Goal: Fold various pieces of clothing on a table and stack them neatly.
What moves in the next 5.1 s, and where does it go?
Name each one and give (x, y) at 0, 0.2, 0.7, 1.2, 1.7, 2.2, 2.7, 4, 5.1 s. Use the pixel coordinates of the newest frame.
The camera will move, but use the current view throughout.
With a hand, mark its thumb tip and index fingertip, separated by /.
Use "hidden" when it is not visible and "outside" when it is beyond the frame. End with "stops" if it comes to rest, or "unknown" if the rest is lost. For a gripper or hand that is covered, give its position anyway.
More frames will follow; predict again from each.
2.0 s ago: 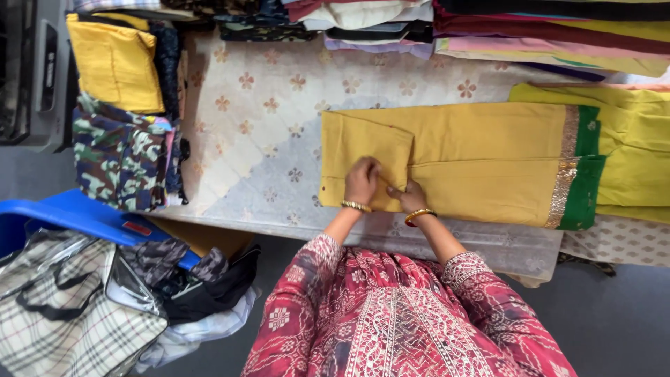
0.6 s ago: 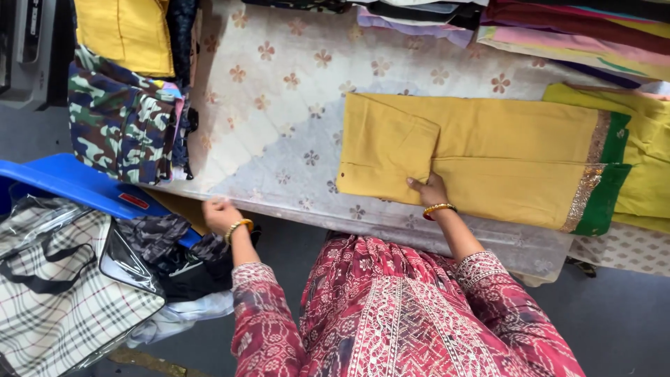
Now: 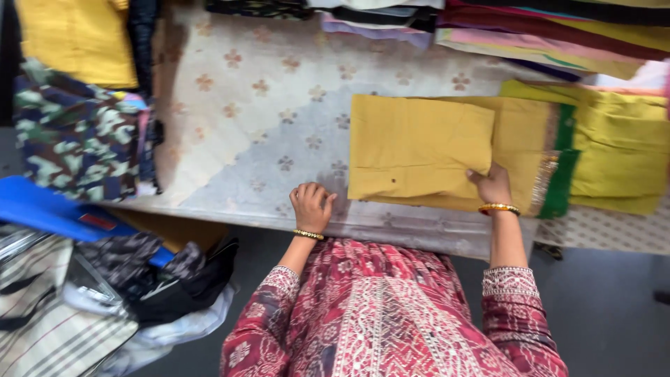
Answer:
mustard yellow petticoat with green and sequin border: (445, 152) (450, 151) (453, 150) (469, 154) (469, 156) (378, 160) (382, 158) (372, 164) (372, 164)
left hand: (334, 196)/(326, 196) (356, 202)/(359, 193) (366, 196)/(364, 188) (377, 174)/(367, 154) (385, 150)/(378, 132) (295, 173)/(273, 150) (339, 186)/(335, 159) (415, 173)/(431, 162) (409, 213)/(438, 191)
right hand: (465, 171)/(468, 161) (488, 175)/(494, 161) (484, 170)/(488, 160) (524, 172)/(529, 162) (524, 180)/(530, 173) (434, 181)/(439, 172) (439, 189)/(447, 183) (424, 203)/(455, 191) (449, 173)/(449, 163)

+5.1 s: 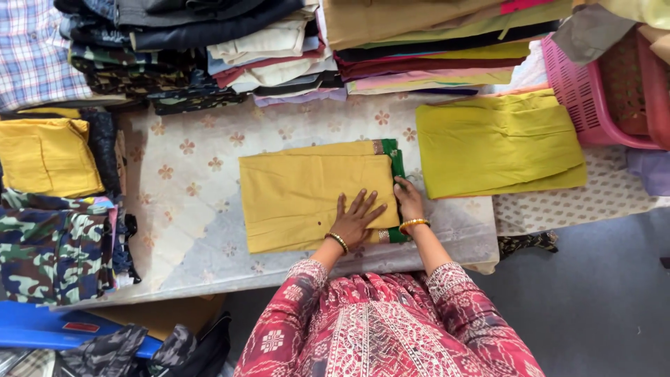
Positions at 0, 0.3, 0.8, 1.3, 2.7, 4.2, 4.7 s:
mustard yellow petticoat with green and sequin border: (317, 196) (320, 199) (326, 196) (327, 196) (335, 194) (374, 178) (374, 168)
left hand: (368, 231)/(386, 204) (376, 234)/(388, 208) (378, 226)/(394, 216) (391, 229)/(400, 220) (346, 211)/(342, 198) (226, 268)/(230, 253) (220, 252)/(219, 245)
right hand: (395, 186)/(394, 177) (392, 168)/(390, 163) (386, 164)/(383, 154) (391, 169)/(386, 152) (346, 228)/(345, 202) (557, 159)/(559, 154) (345, 217)/(332, 204)

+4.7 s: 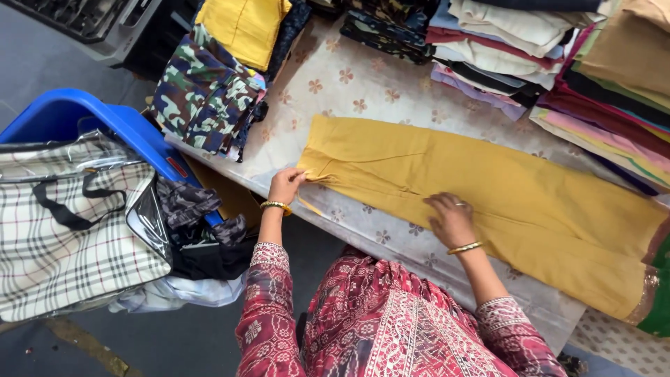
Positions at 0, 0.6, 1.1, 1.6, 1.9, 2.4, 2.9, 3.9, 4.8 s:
mustard yellow petticoat with green and sequin border: (487, 196) (495, 211) (516, 215) (545, 222) (534, 207) (475, 182) (479, 199) (585, 120) (501, 243)
left hand: (303, 177)/(306, 171) (351, 188)/(361, 174) (382, 187)/(349, 153) (442, 192)/(433, 159) (373, 162)/(369, 152) (312, 136)/(314, 129) (325, 105)/(316, 107) (311, 7)/outside (327, 160)/(330, 160)
right hand: (431, 219)/(427, 201) (363, 195)/(366, 179) (419, 178)/(419, 178) (436, 199)/(440, 191) (413, 210)/(425, 190) (563, 220)/(566, 209) outside outside unknown

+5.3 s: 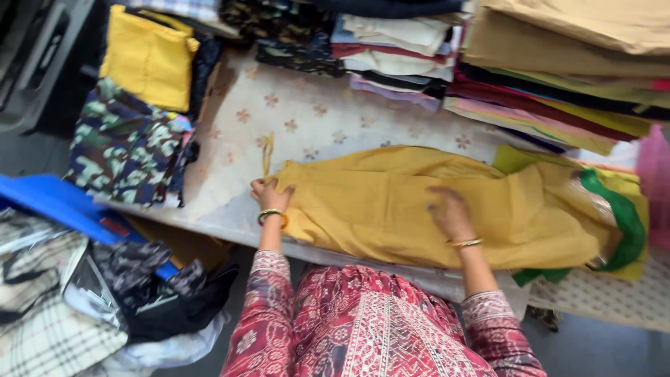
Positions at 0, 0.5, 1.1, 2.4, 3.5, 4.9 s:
mustard yellow petticoat with green and sequin border: (445, 213) (453, 216) (449, 212) (468, 222) (468, 211) (430, 97)
left hand: (293, 187)/(278, 180) (318, 217)/(329, 210) (301, 187)/(303, 188) (334, 197)/(336, 188) (343, 235)/(337, 218) (157, 31)/(170, 8)
right hand: (429, 205)/(432, 190) (347, 203)/(339, 175) (357, 219)/(352, 217) (345, 217)/(348, 209) (338, 233)/(342, 226) outside

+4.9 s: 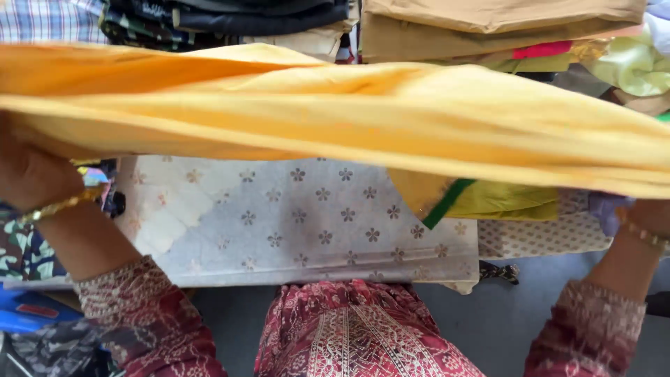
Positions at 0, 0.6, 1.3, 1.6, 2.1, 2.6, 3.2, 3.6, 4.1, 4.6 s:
mustard yellow petticoat with green and sequin border: (335, 115) (302, 223) (267, 228) (297, 212) (282, 210) (288, 223) (316, 209) (312, 187) (293, 192) (292, 195)
left hand: outside/(12, 89) (71, 252)/(70, 253) (39, 282)/(40, 280) (60, 217)/(61, 216) (81, 192)/(87, 187) (96, 197)/(103, 195) (87, 177)/(93, 184) (63, 185)/(67, 193) (106, 201)/(100, 195) (100, 207)/(94, 201)
right hand: (593, 179)/(583, 171) (405, 226)/(404, 213) (372, 169)/(363, 163) (443, 151)/(448, 143) (467, 254)/(459, 245) (424, 277)/(435, 254) (580, 205)/(567, 194) (600, 187)/(590, 181) (471, 214)/(478, 198) (469, 221)/(471, 216)

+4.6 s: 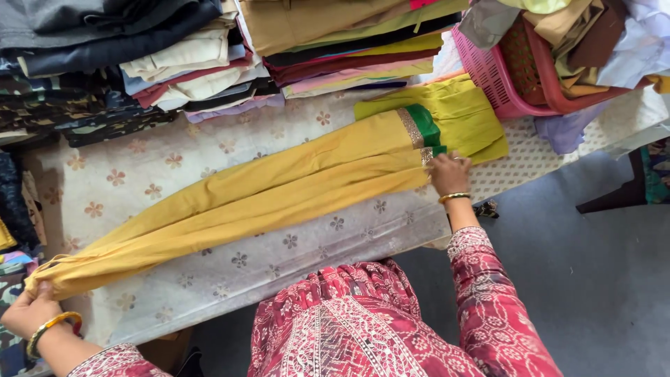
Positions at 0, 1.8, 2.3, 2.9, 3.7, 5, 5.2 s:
mustard yellow petticoat with green and sequin border: (246, 201) (323, 152) (304, 121) (322, 153) (274, 187) (265, 123) (263, 150)
left hand: (49, 279)/(40, 274) (17, 244)/outside (28, 226)/(22, 222) outside (60, 281)/(57, 273) outside outside

